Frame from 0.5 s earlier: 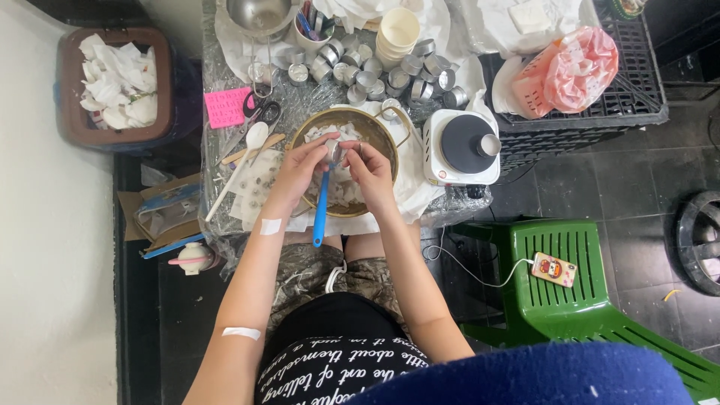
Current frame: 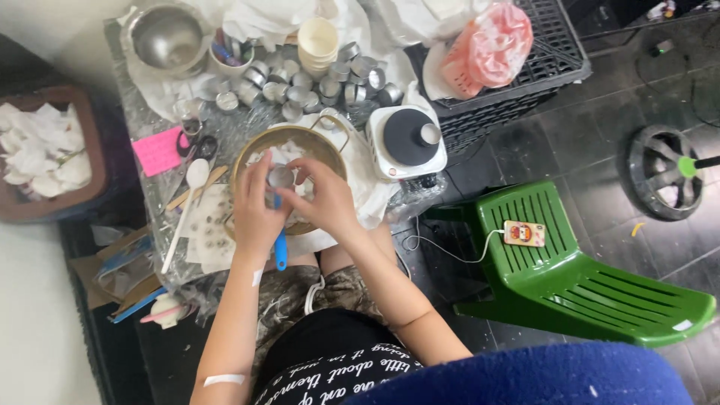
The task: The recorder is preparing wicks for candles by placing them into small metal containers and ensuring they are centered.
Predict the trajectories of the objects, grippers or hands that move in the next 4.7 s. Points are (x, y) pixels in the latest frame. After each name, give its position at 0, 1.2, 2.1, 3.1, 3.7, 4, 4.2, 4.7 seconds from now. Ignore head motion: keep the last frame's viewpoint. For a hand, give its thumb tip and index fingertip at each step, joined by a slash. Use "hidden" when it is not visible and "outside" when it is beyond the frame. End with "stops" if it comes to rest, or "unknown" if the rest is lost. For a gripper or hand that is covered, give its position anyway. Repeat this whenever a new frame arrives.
small aluminum tealight cup: (280, 177) (404, 135) stops
small metal tweezers: hidden hidden (300, 200) (309, 191) (285, 191) stops
left hand: (290, 193)/(271, 154) (270, 191)/(242, 154) (298, 213)/(295, 199) (308, 197)/(307, 182) (295, 192)/(302, 181) stops
right hand: (280, 192)/(290, 164) (400, 135)/(418, 108) (322, 195)/(326, 187) (337, 194)/(336, 193) (346, 192)/(352, 188) (342, 200)/(351, 191) (329, 215)/(347, 193) (369, 184)/(376, 185)

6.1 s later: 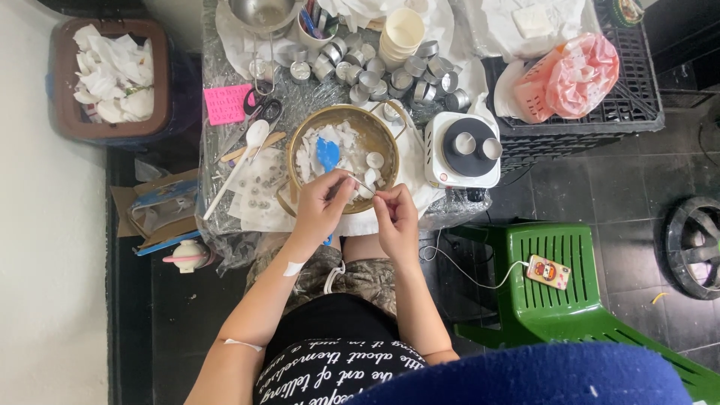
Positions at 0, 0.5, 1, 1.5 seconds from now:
short white candle wick: (364, 186) (367, 188) (379, 175) (371, 187)
left hand: (351, 182)/(355, 180) (353, 181)/(356, 171) stops

